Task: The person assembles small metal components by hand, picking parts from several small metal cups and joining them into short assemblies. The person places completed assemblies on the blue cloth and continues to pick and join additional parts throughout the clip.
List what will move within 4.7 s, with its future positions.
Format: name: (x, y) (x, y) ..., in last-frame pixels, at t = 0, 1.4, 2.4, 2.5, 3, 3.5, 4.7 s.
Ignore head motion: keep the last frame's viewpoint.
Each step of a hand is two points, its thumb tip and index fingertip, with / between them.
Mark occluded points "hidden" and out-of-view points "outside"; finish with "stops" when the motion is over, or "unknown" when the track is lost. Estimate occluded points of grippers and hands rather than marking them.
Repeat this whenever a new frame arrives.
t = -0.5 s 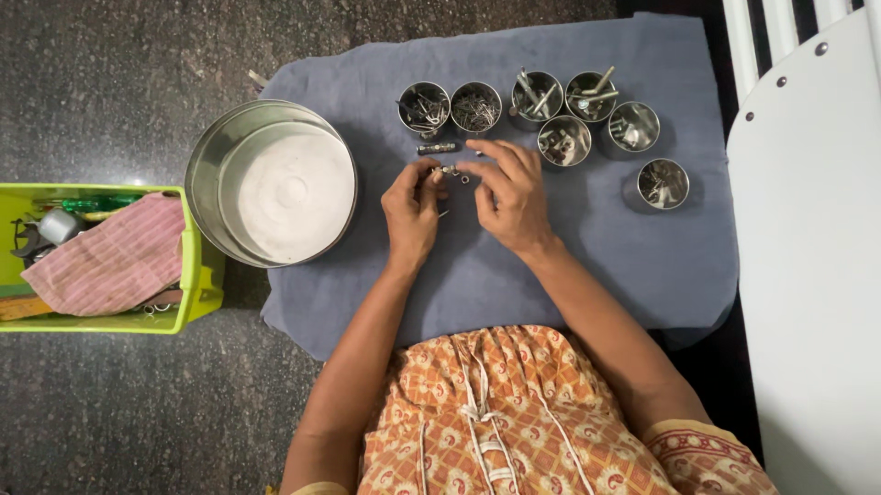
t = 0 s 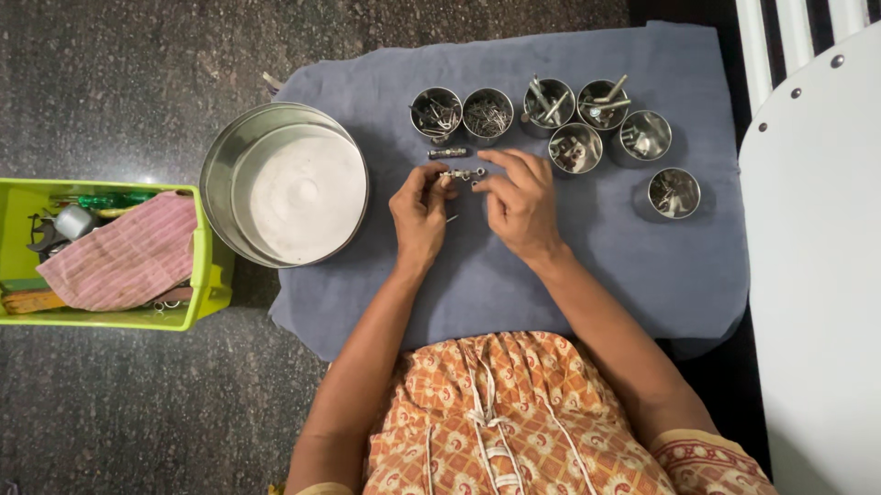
right hand: (494, 189)/(479, 182) (486, 192)/(469, 170) (480, 194)/(461, 173) (485, 191)/(471, 178) (482, 193)/(471, 186) (483, 195)/(464, 171) (464, 188)/(473, 171)

